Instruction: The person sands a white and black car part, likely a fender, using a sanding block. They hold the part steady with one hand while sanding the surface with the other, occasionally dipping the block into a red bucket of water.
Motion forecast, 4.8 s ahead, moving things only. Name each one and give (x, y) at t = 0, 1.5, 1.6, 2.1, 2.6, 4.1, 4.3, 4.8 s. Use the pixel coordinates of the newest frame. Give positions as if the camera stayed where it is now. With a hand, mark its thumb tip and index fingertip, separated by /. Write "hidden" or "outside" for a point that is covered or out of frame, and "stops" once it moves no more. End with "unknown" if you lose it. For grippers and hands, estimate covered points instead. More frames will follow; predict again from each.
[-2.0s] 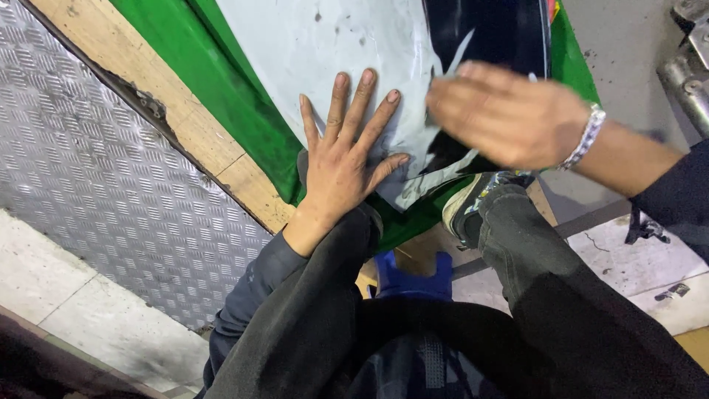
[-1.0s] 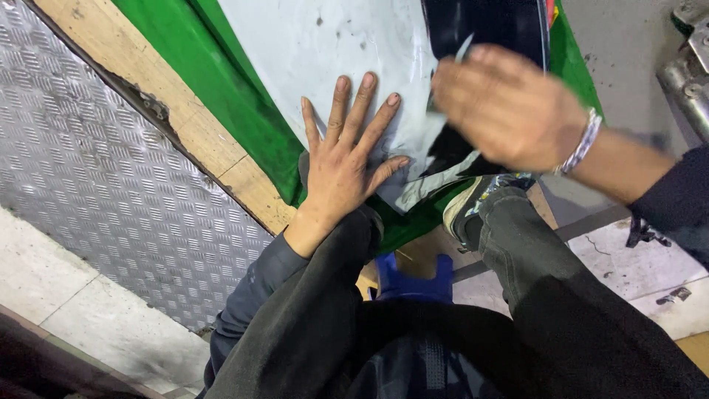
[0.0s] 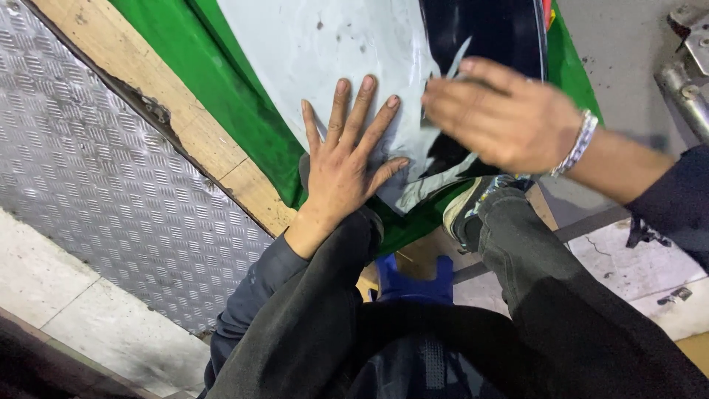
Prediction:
dark sanding pad: (433, 106) (440, 92) (457, 53) (449, 64) (439, 93) (445, 54) (436, 85) (436, 86)
right hand: (445, 123)/(422, 118) (432, 110)/(423, 101) (445, 80)/(437, 65) (450, 94)/(433, 75) (433, 115)/(422, 108) (456, 81)/(433, 59) (453, 112)/(426, 107) (451, 105)/(424, 100)

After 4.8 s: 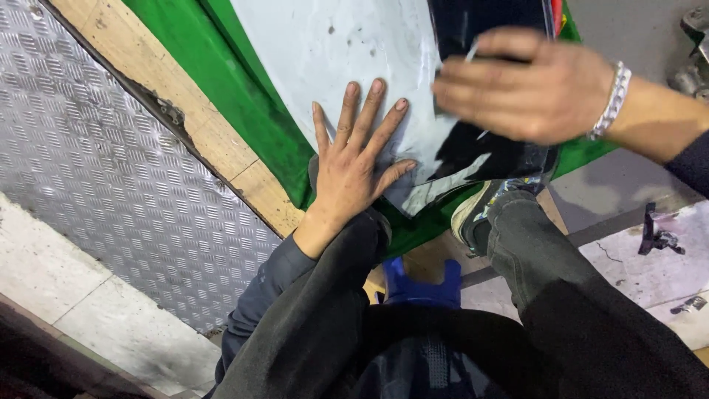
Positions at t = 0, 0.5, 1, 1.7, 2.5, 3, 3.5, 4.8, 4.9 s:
dark sanding pad: (448, 89) (452, 72) (449, 94) (453, 109) (456, 74) (452, 109) (453, 82) (493, 73) (492, 73)
right hand: (462, 107)/(436, 102) (458, 102)/(439, 84) (469, 123)/(439, 109) (468, 126)/(443, 117) (466, 85)/(452, 81) (465, 133)/(448, 119) (458, 107)/(449, 97) (490, 88)/(495, 70) (487, 85)/(497, 62)

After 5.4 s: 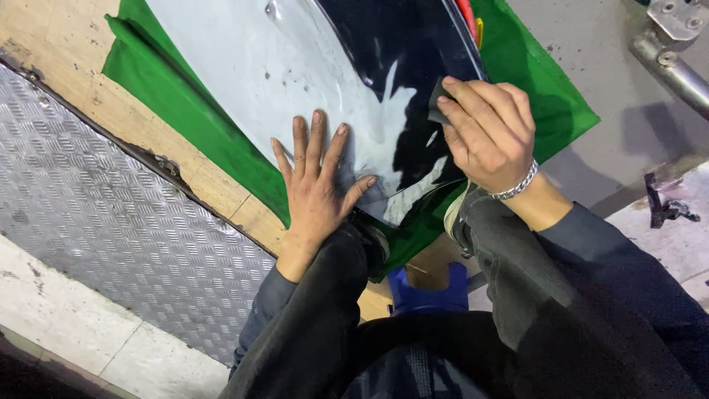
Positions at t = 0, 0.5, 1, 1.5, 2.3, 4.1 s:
dark sanding pad: (440, 102) (420, 113) (416, 117) (418, 115) (420, 116) (411, 21)
left hand: (377, 177)/(344, 126) (379, 177)/(346, 126) (378, 177)/(346, 126) (376, 177)/(342, 127) (407, 161)/(357, 111) (409, 158)/(377, 104)
right hand: (443, 113)/(442, 100) (422, 124)/(414, 111) (421, 127)/(410, 119) (420, 119)/(411, 110) (431, 122)/(416, 113) (432, 40)/(414, 21)

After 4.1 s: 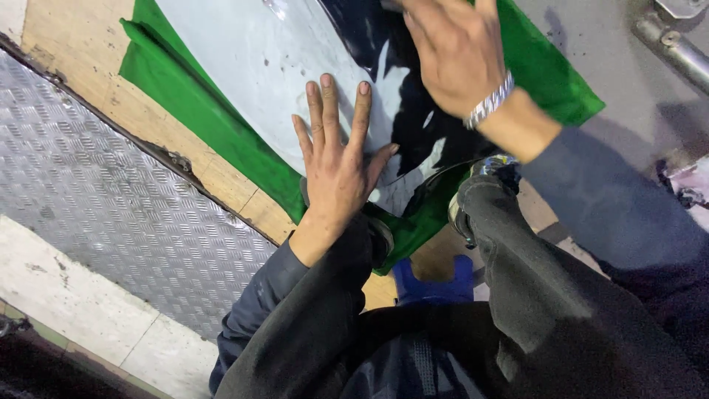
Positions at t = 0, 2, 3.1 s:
right hand: (415, 23)/(397, 4) (415, 53)/(412, 46) (401, 27)/(390, 12)

